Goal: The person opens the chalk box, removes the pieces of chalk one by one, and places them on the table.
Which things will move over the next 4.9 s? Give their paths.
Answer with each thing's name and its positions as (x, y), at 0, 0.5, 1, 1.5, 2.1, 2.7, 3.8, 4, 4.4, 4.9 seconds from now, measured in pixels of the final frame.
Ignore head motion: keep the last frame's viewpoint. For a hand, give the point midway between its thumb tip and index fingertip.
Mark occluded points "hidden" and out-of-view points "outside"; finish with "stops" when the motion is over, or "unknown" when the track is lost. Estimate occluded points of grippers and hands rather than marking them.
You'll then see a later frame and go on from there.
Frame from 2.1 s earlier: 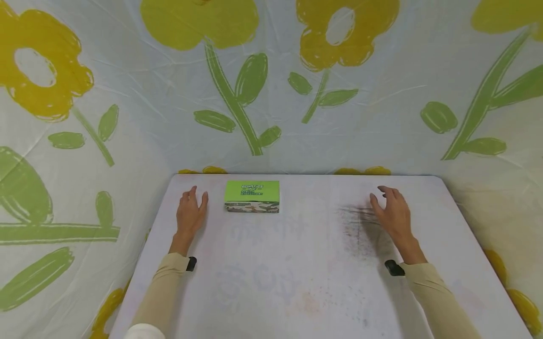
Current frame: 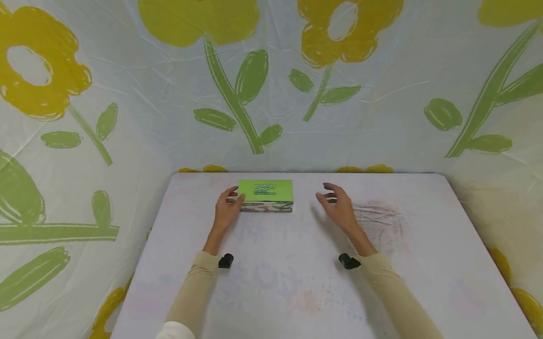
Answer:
green cardboard chalk box: (266, 195) (277, 197) (284, 198) (285, 200) (288, 205) (290, 211) (292, 223) stops
left hand: (249, 191) (261, 192) (267, 193) (268, 196) (270, 203) (272, 209) (272, 221) (273, 221) (277, 223) (278, 222)
right hand: (329, 190) (320, 188) (318, 186) (319, 188) (323, 195) (325, 201) (328, 213) (328, 213) (320, 215) (306, 222)

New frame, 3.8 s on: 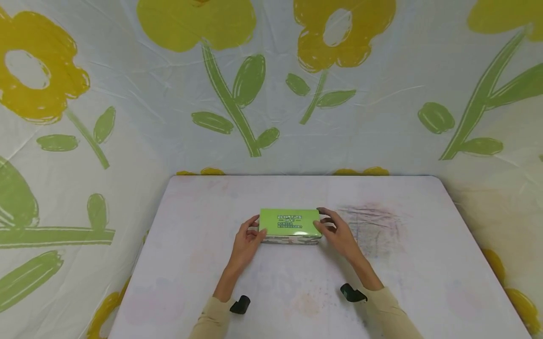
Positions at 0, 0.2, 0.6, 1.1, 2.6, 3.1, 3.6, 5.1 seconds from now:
right hand: (325, 215) (325, 215) (318, 217) (303, 225) (302, 221) (317, 210) (327, 214) (323, 201)

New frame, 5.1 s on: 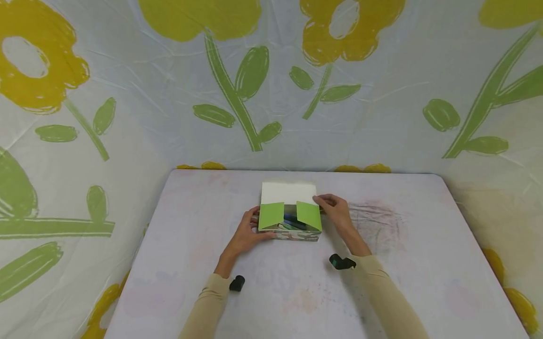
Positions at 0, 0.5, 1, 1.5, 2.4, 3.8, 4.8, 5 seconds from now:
left hand: (276, 220) (276, 220) (275, 217) (277, 220) (268, 222) (269, 231) (286, 232) (286, 233)
right hand: (325, 198) (326, 200) (329, 205) (321, 220) (334, 225) (329, 235) (309, 228) (305, 221)

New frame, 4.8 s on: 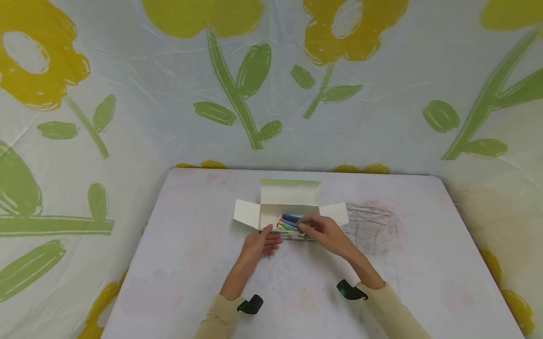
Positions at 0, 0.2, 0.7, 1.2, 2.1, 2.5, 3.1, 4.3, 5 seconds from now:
green chalk stick: (288, 227) (288, 227) (288, 227) (287, 226) (301, 217) (314, 209) (338, 194) (363, 210) (362, 216)
right hand: (308, 227) (304, 220) (296, 222) (294, 224) (305, 209) (320, 197) (350, 183) (376, 199) (373, 203)

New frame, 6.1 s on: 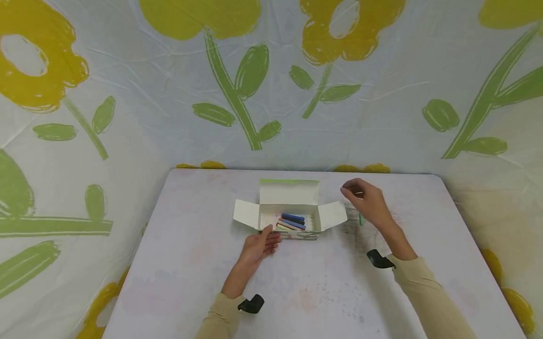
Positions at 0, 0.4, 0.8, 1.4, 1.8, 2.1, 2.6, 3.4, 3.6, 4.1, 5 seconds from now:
light blue chalk stick: (293, 224) (293, 224) (293, 224) (293, 224) (293, 224) (286, 220) (295, 217) (316, 203) (324, 198) (348, 190) (352, 207)
right hand: (351, 189) (331, 195) (315, 207) (298, 220) (297, 221) (297, 224) (303, 219) (323, 199) (332, 193) (358, 185) (362, 202)

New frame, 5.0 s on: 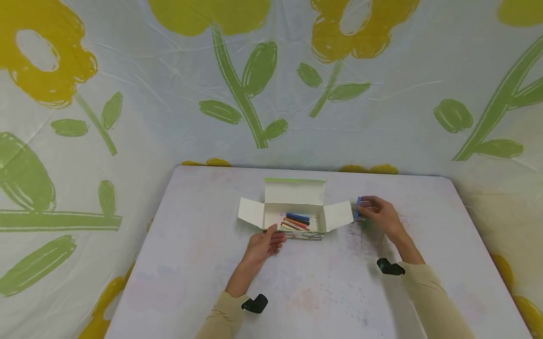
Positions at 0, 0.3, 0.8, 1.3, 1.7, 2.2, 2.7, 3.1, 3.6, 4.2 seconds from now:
right hand: (368, 203) (363, 207) (362, 207) (367, 196) (361, 189) (340, 193) (315, 210) (304, 223) stops

